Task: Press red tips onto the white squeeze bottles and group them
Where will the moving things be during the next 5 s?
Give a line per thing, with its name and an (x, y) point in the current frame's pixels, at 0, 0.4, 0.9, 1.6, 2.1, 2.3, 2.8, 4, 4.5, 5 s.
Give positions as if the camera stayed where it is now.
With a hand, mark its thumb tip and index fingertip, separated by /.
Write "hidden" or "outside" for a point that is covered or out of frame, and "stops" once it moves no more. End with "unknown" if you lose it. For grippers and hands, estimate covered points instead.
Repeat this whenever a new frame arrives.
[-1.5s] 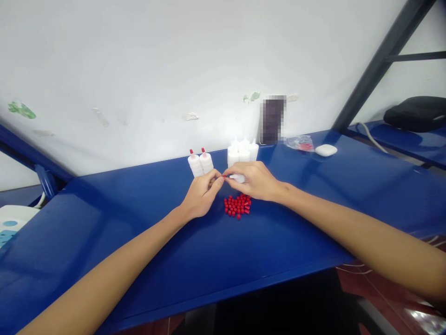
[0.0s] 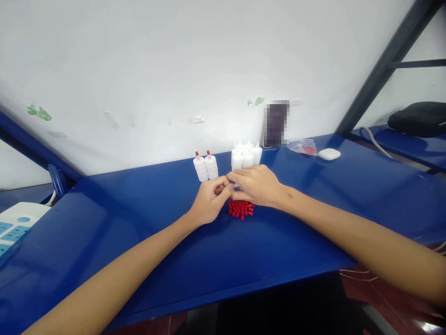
white nozzle bottle top: hidden (209, 185) (195, 187) stops
white nozzle bottle top: hidden (255, 170) (246, 174) (249, 180) (243, 186) (243, 187) (249, 194) hidden (199, 167) (197, 162)
white nozzle bottle top: hidden hidden hidden hidden hidden hidden hidden (254, 141) (250, 144) (248, 151)
left hand: (233, 185)/(226, 197) (203, 180)/(193, 190) (199, 178)/(192, 185) (219, 183)/(221, 181) (234, 189)/(232, 188) (234, 190)/(233, 189) (238, 198)/(245, 196) (199, 179)/(193, 180) (187, 171)/(205, 166) (222, 189)/(228, 186)
right hand: (226, 190)/(233, 184) (237, 176)/(245, 175) (241, 180)/(234, 176) (239, 184)/(245, 188) (233, 190)/(236, 187) (235, 194)/(238, 188) (235, 198)/(251, 199) (249, 149)/(253, 137) (247, 152)/(248, 139) (247, 155)/(247, 146)

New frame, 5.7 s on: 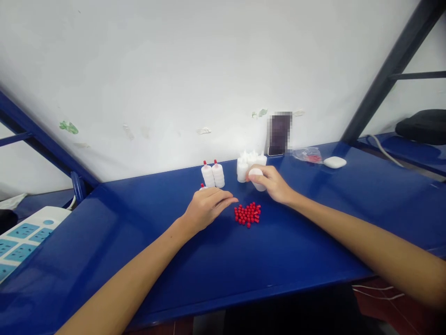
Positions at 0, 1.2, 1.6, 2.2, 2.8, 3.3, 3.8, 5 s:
white nozzle bottle top: hidden (249, 193) (250, 192) (242, 190) (204, 188) stops
white nozzle bottle top: hidden hidden hidden (253, 187) (260, 171) (257, 175) (255, 175) (252, 180)
left hand: (236, 202)/(232, 200) (239, 201)/(246, 198) (240, 200)/(246, 195) (234, 193)/(237, 190) (201, 182)/(198, 184) (238, 222)/(226, 222) (237, 220)/(224, 221) (238, 221)/(243, 220)

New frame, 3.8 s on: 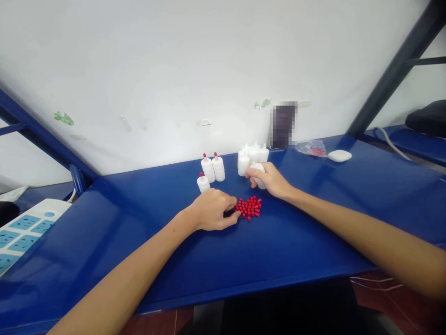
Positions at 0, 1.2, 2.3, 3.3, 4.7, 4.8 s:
white nozzle bottle top: (256, 168) (254, 173) (249, 180) (244, 189) (215, 172) (207, 168)
small red tip: hidden hidden (240, 212) (236, 191) (209, 171) (199, 167)
left hand: (238, 214)/(224, 215) (238, 215)/(243, 213) (233, 214)/(236, 214) (228, 197)/(230, 193) (206, 177)/(207, 172) (197, 172)/(198, 167)
right hand: (245, 169)/(248, 180) (241, 176)/(247, 182) (238, 187)/(237, 181) (232, 201)/(236, 191) (239, 182)/(244, 185) (242, 177)/(245, 182)

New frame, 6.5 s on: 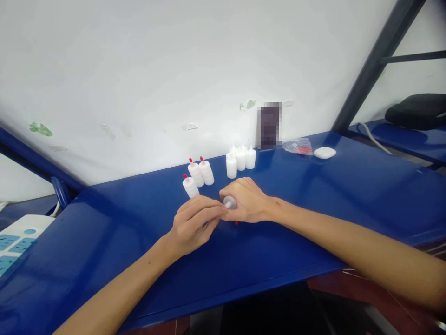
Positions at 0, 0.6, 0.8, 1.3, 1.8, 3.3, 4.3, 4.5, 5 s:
white nozzle bottle top: (230, 202) (192, 177) (182, 172) (187, 178) stops
white nozzle bottle top: hidden hidden (238, 180) (238, 180) (239, 178) hidden hidden (228, 210) (211, 200)
small red tip: hidden hidden hidden hidden hidden hidden hidden (218, 207) (207, 194)
left hand: (219, 213)/(227, 212) (190, 182)/(179, 170) (179, 172)/(174, 167) (180, 176)/(180, 167) (231, 226)/(239, 219) (234, 236)/(232, 236) (223, 217)/(227, 215) (217, 208)/(220, 207) (211, 198)/(209, 189)
right hand: (216, 214)/(232, 209) (221, 185)/(235, 195) (229, 169)/(236, 185) (226, 173)/(235, 186) (223, 179)/(231, 189) (224, 187)/(238, 197) (220, 220)/(234, 222) (214, 217)/(228, 210) (223, 190)/(236, 190)

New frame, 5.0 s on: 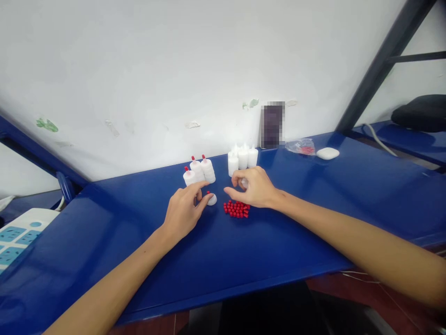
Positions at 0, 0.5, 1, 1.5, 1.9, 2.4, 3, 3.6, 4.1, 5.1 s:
white nozzle bottle top: (242, 182) (232, 214) (223, 202) (214, 192) (208, 184) hidden hidden hidden hidden hidden
white squeeze bottle: (242, 158) (242, 158) (242, 158) (242, 158) (239, 154) (236, 150) (237, 173) (247, 177) stops
left hand: (212, 196)/(210, 187) (226, 220)/(231, 214) (228, 223)/(236, 220) (224, 216)/(235, 212) (203, 187)/(198, 181) (210, 194)/(213, 188) (213, 202)/(215, 203) (233, 224)/(240, 212) (243, 239)/(251, 213) (242, 238)/(252, 215)
right hand: (224, 189)/(237, 189) (214, 225)/(223, 221) (215, 224)/(221, 224) (220, 215)/(219, 210) (238, 171)/(236, 171) (236, 143)/(236, 132) (237, 154)/(235, 154) (239, 163)/(240, 170) (234, 165)/(237, 177) (234, 166)/(236, 178)

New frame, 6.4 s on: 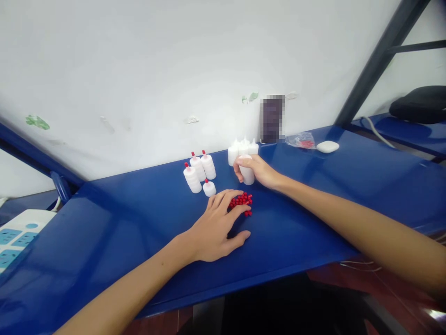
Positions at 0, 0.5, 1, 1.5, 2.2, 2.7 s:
left hand: (249, 234)/(254, 211) (248, 231)/(249, 226) (247, 230)/(250, 227) (249, 234)/(257, 223) (246, 229)/(253, 228) (242, 225)/(250, 223)
right hand: (235, 161)/(237, 173) (236, 162)/(238, 174) (236, 162)/(238, 174) (236, 162)/(239, 174) (235, 164)/(239, 175) (233, 173)/(244, 177)

